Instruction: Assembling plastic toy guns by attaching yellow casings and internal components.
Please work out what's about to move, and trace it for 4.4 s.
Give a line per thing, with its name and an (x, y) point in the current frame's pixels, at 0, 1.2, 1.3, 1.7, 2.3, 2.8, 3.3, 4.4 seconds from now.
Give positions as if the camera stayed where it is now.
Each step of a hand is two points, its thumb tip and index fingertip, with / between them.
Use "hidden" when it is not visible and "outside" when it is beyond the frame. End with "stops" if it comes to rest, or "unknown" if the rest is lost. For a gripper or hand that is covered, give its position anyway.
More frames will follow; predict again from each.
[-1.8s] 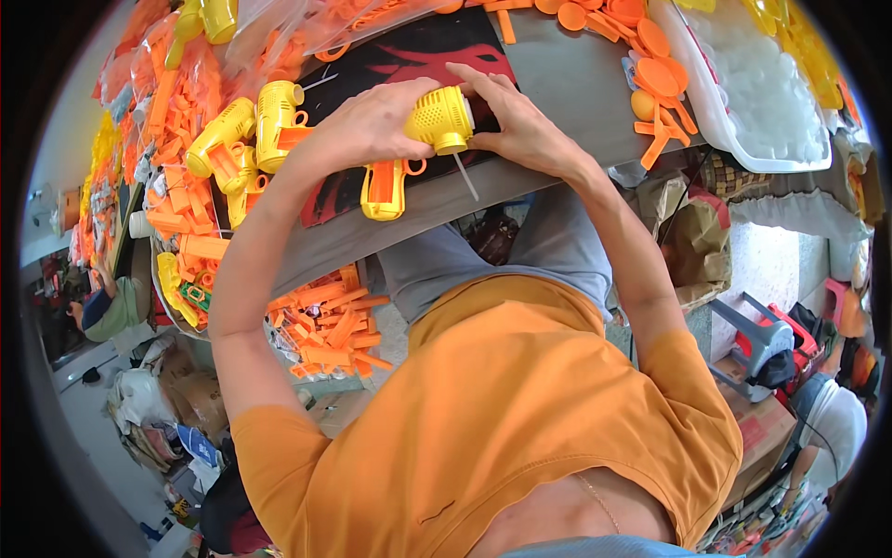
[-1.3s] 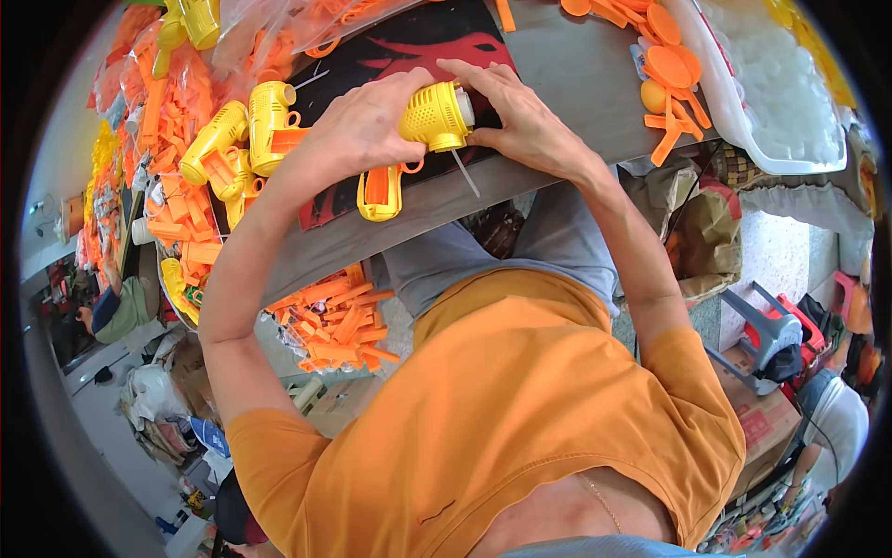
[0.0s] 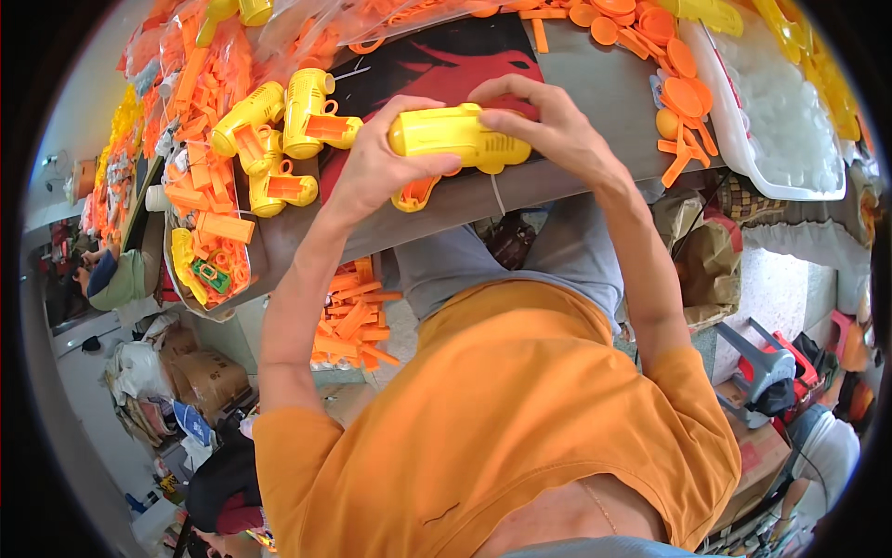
yellow toy gun: (449, 137) (385, 105) (385, 111) (383, 134) (386, 124) (414, 143) (425, 136) (406, 125)
left hand: (455, 161)/(444, 112) (385, 135)/(366, 40) (371, 139)/(356, 30) (363, 103)/(321, 49) (366, 116)/(367, 68) (453, 229)/(412, 92) (450, 212)/(415, 66) (415, 155)/(400, 71)
right hand: (486, 121)/(480, 101) (491, 143)/(483, 82) (492, 140)/(482, 85) (490, 151)/(478, 111) (486, 148)/(480, 102) (449, 169)/(455, 116) (459, 159)/(465, 93) (513, 174)/(509, 109)

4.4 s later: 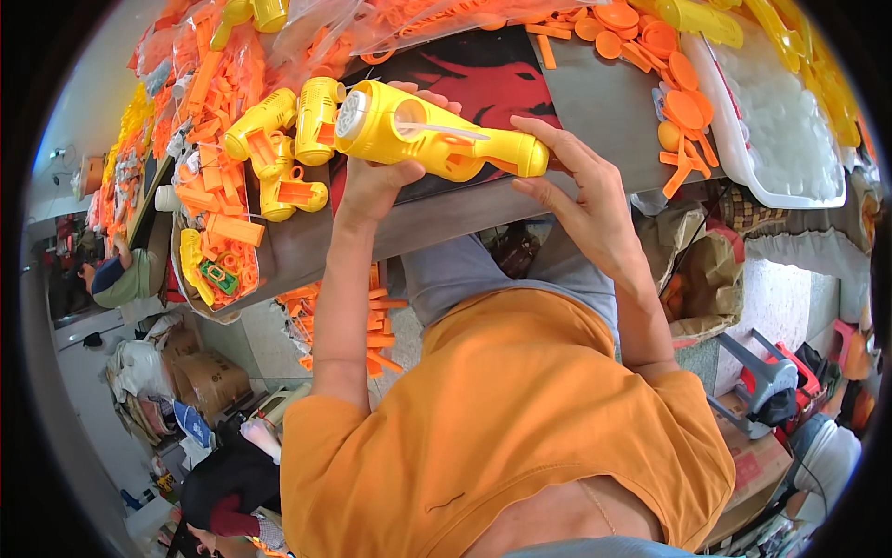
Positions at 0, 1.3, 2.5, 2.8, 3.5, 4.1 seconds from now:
yellow toy gun: (418, 137) (443, 136) (397, 164) (399, 160) (461, 117) (431, 121)
left hand: (427, 165)/(413, 84) (446, 157)/(417, 100) (392, 141)/(394, 129) (393, 139)/(395, 128) (477, 116)/(450, 81) (404, 282)/(401, 272)
right hand: (519, 186)/(517, 123) (442, 165)/(438, 79) (588, 98)/(643, 64) (564, 101)/(589, 51) (589, 68)/(605, 25) (578, 185)/(570, 177)

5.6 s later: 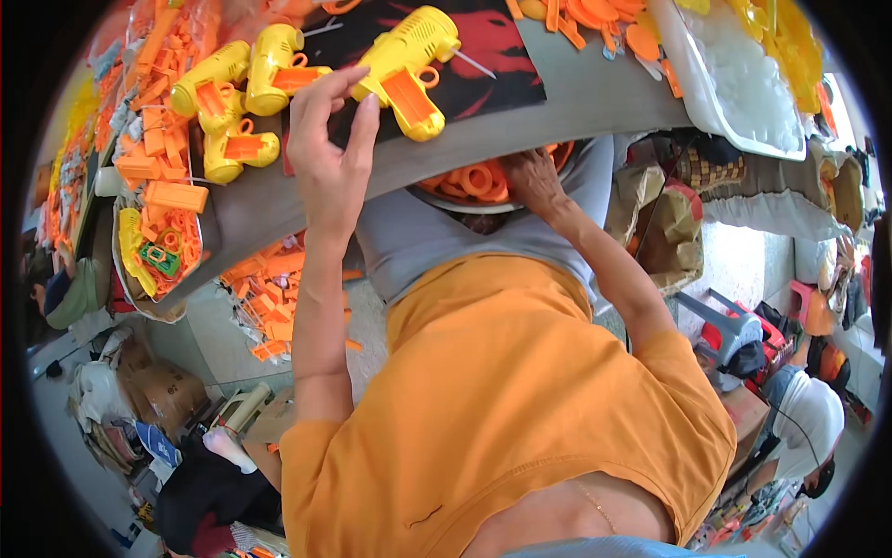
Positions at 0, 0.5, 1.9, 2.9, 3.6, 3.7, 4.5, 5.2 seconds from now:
yellow toy gun: (399, 63) (403, 54) (275, 79) (438, 64) (445, 51) (447, 55) (400, 78) (425, 46)
thick orange muzzle ring: hidden (515, 104) (515, 75) (494, 20) (496, 10) (498, 16) (432, 25) outside
black and red mat: (439, 81) (439, 81) (422, 93) (451, 113) stops
left hand: (373, 98)/(363, 75) (424, 61)/(393, 14) (301, 77)/(263, 59) (474, 85)/(459, 16) (473, 81)/outside (469, 86)/outside (435, 94)/(417, 11) (365, 8)/(390, 2)
right hand: (514, 170)/(500, 153) (530, 90)/(517, 82) (482, 168)/(460, 149) (515, 57)/outside (510, 39)/outside (515, 40)/outside outside (465, 47)/(472, 28)

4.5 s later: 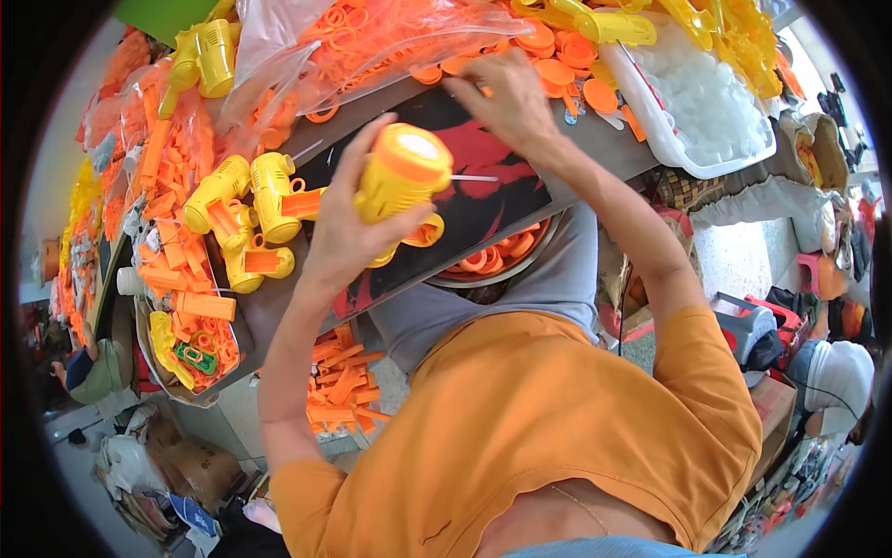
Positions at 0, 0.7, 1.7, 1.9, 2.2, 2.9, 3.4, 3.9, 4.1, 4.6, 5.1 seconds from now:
yellow toy gun: (394, 188) (407, 152) (403, 174) (389, 190) (390, 196) (439, 190) (479, 227) (416, 219) (361, 240) (363, 195) (407, 213)
thick orange muzzle ring: (414, 151) (352, 114) (339, 149) hidden hidden hidden hidden hidden hidden (371, 270) (408, 291)
narrow orange strip piece: hidden (441, 163) (416, 195) (416, 195) (417, 195) (418, 195) (402, 215) (387, 235) (334, 266) (329, 207) (370, 215)
round orange cap: hidden hidden hidden hidden (566, 77) (455, 167) (437, 183) (420, 199) (359, 225) (352, 164) (402, 175)
small oval orange cap: hidden hidden hidden hidden hidden (425, 73) (425, 73) (425, 73) (421, 76) (443, 144) (498, 175)
left hand: (427, 216)/(398, 134) (353, 138)/(372, 119) (407, 206)/(414, 146) (415, 218)/(364, 166) (420, 227)/(373, 171) (470, 211)/(429, 145) (500, 242)/(494, 188) (442, 238)/(398, 179) (391, 253)/(331, 208) (388, 200)/(334, 151) (423, 219)/(378, 159)
right hand: (459, 86)/(467, 84) (446, 165)/(448, 147) (450, 177)/(448, 137) (567, 91)/(566, 71) (552, 88)/(565, 81) (461, 140)/(448, 131) (459, 172)/(458, 181) (431, 89)/(438, 81) (424, 83)/(432, 76) (446, 144)/(443, 140) (451, 126)/(400, 131)

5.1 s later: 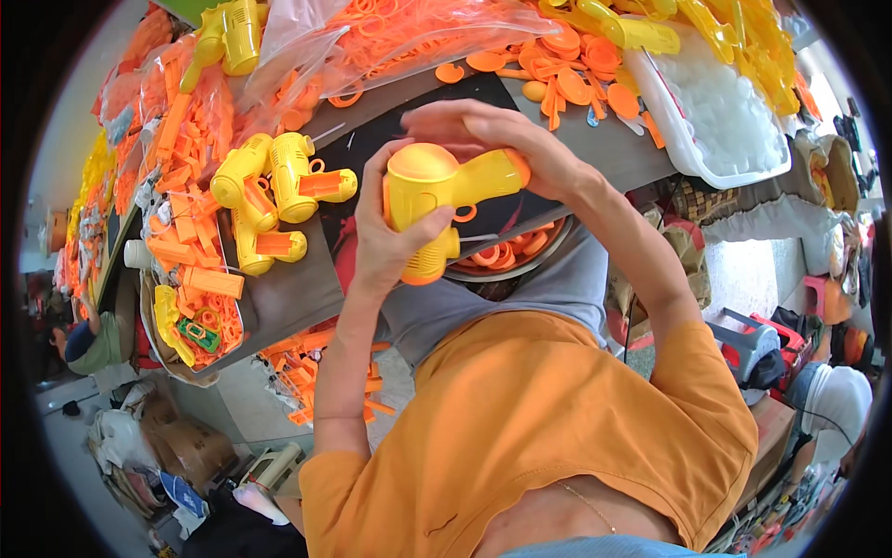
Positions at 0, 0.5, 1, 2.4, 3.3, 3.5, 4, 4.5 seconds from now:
yellow toy gun: (425, 199) (472, 225) (357, 252) (430, 190) (427, 188) (437, 184) (444, 176) (451, 177)
thick orange muzzle ring: (421, 278) (350, 250) (295, 228) (404, 152) (410, 140) (419, 143) (429, 128) (436, 129)
round orange cap: (422, 162) (489, 221) (398, 286) hidden hidden hidden hidden hidden
small oval orange cap: (519, 166) (472, 192) (435, 214) hidden (475, 267) (485, 267) (487, 251) (502, 251)
thin orange ring: hidden hidden hidden (453, 170) (439, 179) (452, 179) (458, 159) (469, 159)
left hand: (440, 207)/(399, 146) (473, 255)/(475, 183) (330, 236)/(334, 211) (451, 176)/(381, 126) (447, 177)/(398, 117) (469, 175)/(403, 121) (468, 168)/(412, 107) (478, 170)/(416, 107)
right hand: (474, 116)/(423, 119) (477, 158)/(487, 183) (395, 50)/(402, 48) (452, 187)/(448, 150) (453, 173)/(437, 145) (459, 173)/(445, 146) (466, 164)/(463, 135) (484, 158)/(486, 149)

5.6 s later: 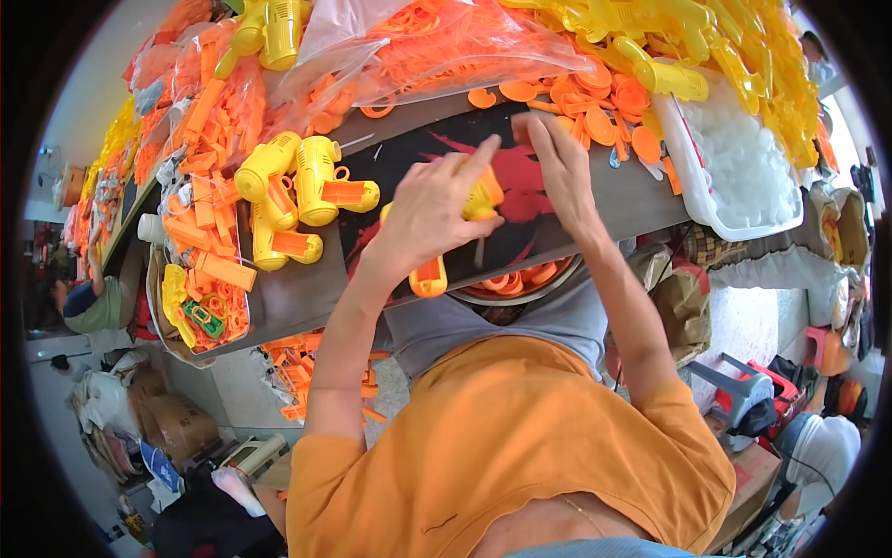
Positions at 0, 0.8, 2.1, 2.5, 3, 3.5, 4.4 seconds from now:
yellow toy gun: (453, 212) (451, 205) (445, 212) (463, 199) (471, 197) (475, 193) (492, 189)
thick orange muzzle ring: (492, 186) (501, 184) (495, 189) (511, 185) (530, 180) (528, 182) (548, 179)
round orange cap: (387, 213) hidden (397, 230) (431, 201) hidden hidden hidden
small oval orange cap: (431, 289) (441, 284) (436, 293) (467, 269) (453, 276) (450, 276) (465, 265)
thin orange ring: hidden (492, 218) (487, 224) (499, 220) (514, 216) (514, 216) (530, 211)
orange oblong loop: hidden hidden (470, 130) (458, 178) (455, 192) (453, 192) (475, 186)
small blue oblong insert: hidden hidden hidden hidden (616, 157) (611, 198) (577, 175)
left hand: (496, 221)/(486, 142) (445, 227)/(437, 182) (424, 237)/(407, 200) (461, 212)/(445, 175) (439, 194)/(439, 180) (436, 194)/(436, 179) (468, 199)/(461, 177)
right hand: (521, 127)/(507, 126) (466, 56)/(470, 33) (474, 123)/(474, 117) (459, 178)/(468, 170) (528, 169)/(528, 156) (613, 216)/(617, 204) (586, 174)/(585, 169)

